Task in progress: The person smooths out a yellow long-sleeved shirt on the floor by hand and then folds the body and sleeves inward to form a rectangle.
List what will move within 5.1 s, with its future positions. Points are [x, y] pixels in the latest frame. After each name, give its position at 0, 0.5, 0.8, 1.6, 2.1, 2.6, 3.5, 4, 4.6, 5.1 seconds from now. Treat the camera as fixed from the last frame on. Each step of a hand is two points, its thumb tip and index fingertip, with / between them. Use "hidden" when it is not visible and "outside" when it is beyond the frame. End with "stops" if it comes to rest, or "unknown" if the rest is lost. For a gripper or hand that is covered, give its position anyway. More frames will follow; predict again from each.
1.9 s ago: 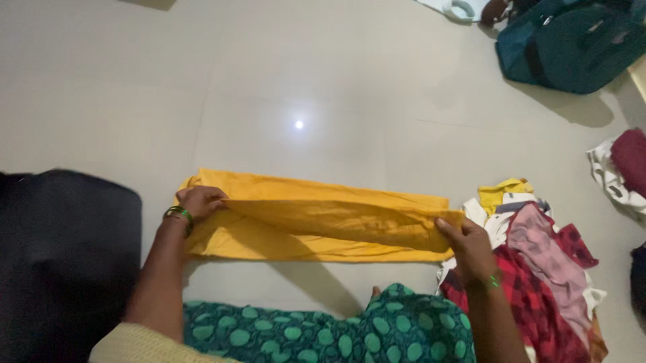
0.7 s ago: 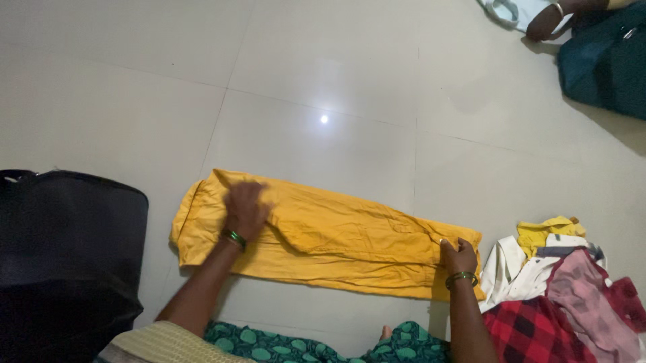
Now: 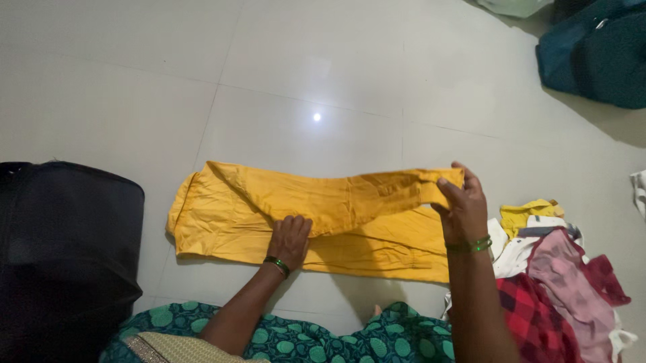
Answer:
yellow long-sleeved shirt: [318, 219] [317, 222] [317, 230] [323, 234] [328, 229] [326, 231] [314, 235] [308, 230] [314, 231] [318, 233]
left hand: [307, 239]/[310, 222] [286, 242]/[294, 234] [283, 251]/[292, 240] [242, 182]/[243, 177] [218, 203]/[223, 197] [218, 189]/[225, 187] [237, 179]/[237, 178] [238, 180]/[239, 177] [295, 224]/[297, 206] [259, 201]/[244, 180]
right hand: [443, 181]/[454, 165] [438, 228]/[450, 215] [433, 237]/[443, 225] [433, 241]/[437, 240] [447, 338]/[436, 336] [451, 311]/[442, 307] [436, 241]/[439, 239] [428, 236]/[436, 228] [388, 236]/[396, 217] [372, 240]/[388, 216]

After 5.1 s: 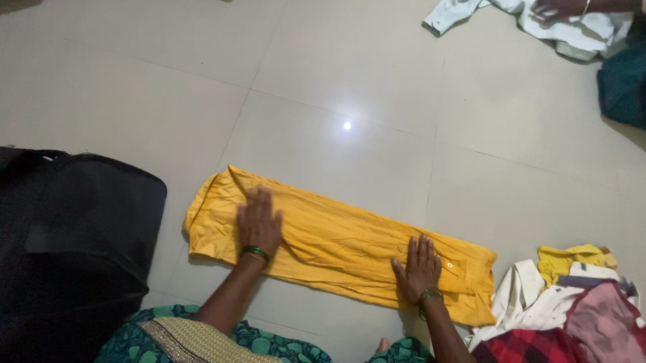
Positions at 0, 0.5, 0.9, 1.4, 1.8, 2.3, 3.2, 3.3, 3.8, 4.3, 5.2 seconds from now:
yellow long-sleeved shirt: [338, 249] [334, 245] [334, 245] [328, 241] [327, 242] [327, 241] [334, 242] [336, 243] [340, 245] stops
left hand: [281, 211]/[269, 188] [271, 184]/[246, 165] [312, 235]/[303, 206] [306, 235]/[295, 204] [304, 235]/[293, 205] [303, 235]/[293, 205] [302, 234]/[291, 203] [303, 233]/[291, 202] [375, 244]/[368, 217] [300, 191]/[281, 171] [353, 220]/[332, 196]
right hand: [395, 261]/[415, 238] [394, 260]/[415, 236] [395, 259]/[415, 234] [395, 258]/[418, 234] [305, 243]/[320, 213] [356, 254]/[376, 223] [404, 254]/[429, 235] stops

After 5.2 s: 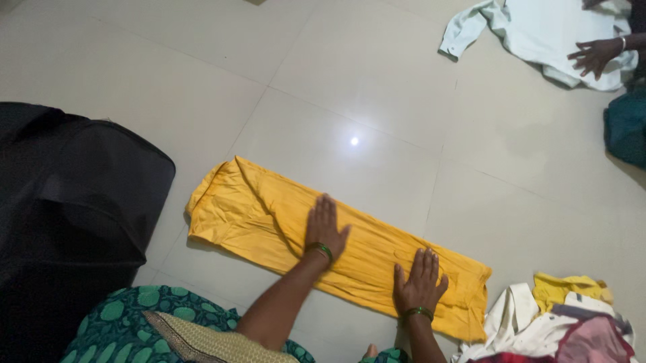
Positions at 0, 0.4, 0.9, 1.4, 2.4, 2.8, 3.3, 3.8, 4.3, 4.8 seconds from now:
left hand: [350, 227]/[332, 201] [308, 188]/[285, 165] [304, 216]/[298, 191] [287, 208]/[279, 181] [286, 206]/[279, 179] [287, 205]/[280, 178] [287, 205]/[280, 178] [296, 214]/[293, 187] [260, 223]/[261, 197] [300, 238]/[304, 211]
right hand: [398, 268]/[423, 252] [398, 270]/[421, 254] [399, 270]/[422, 253] [401, 270]/[425, 252] [361, 228]/[385, 209] [348, 227]/[373, 210] [367, 240]/[393, 222] [374, 242]/[399, 225] [375, 242]/[399, 225] [327, 267]/[344, 236]

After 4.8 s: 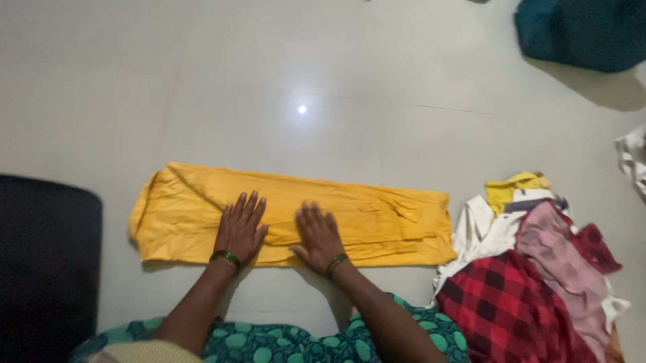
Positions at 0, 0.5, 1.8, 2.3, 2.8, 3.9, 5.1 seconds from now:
yellow long-sleeved shirt: [293, 221] [287, 222] [270, 225] [258, 217] [252, 220] [245, 219] [247, 217]
left hand: [263, 224]/[259, 197] [266, 226]/[262, 200] [374, 241]/[372, 213] [334, 201]/[352, 194] [306, 220]/[319, 218] [279, 215]/[271, 195] [322, 211]/[317, 188]
right hand: [298, 243]/[306, 209] [379, 221]/[400, 197] [400, 231]/[405, 227] [364, 216]/[375, 198] [369, 209]/[377, 195] [374, 190]/[367, 175] [332, 213]/[341, 190]

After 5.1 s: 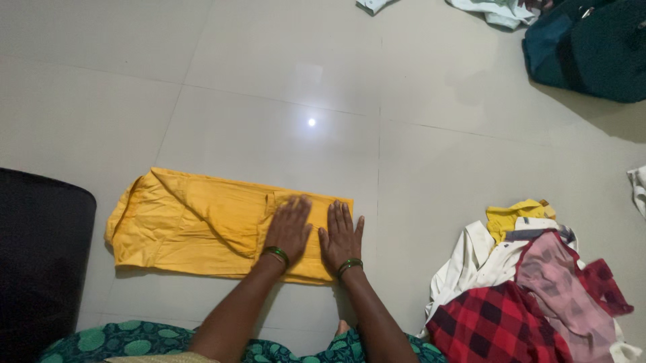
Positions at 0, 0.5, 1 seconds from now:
left hand: [311, 226]/[308, 201] [290, 218]/[287, 193] [290, 219]/[286, 194]
right hand: [321, 229]/[332, 206] [319, 228]/[331, 204] [341, 236]/[360, 222]

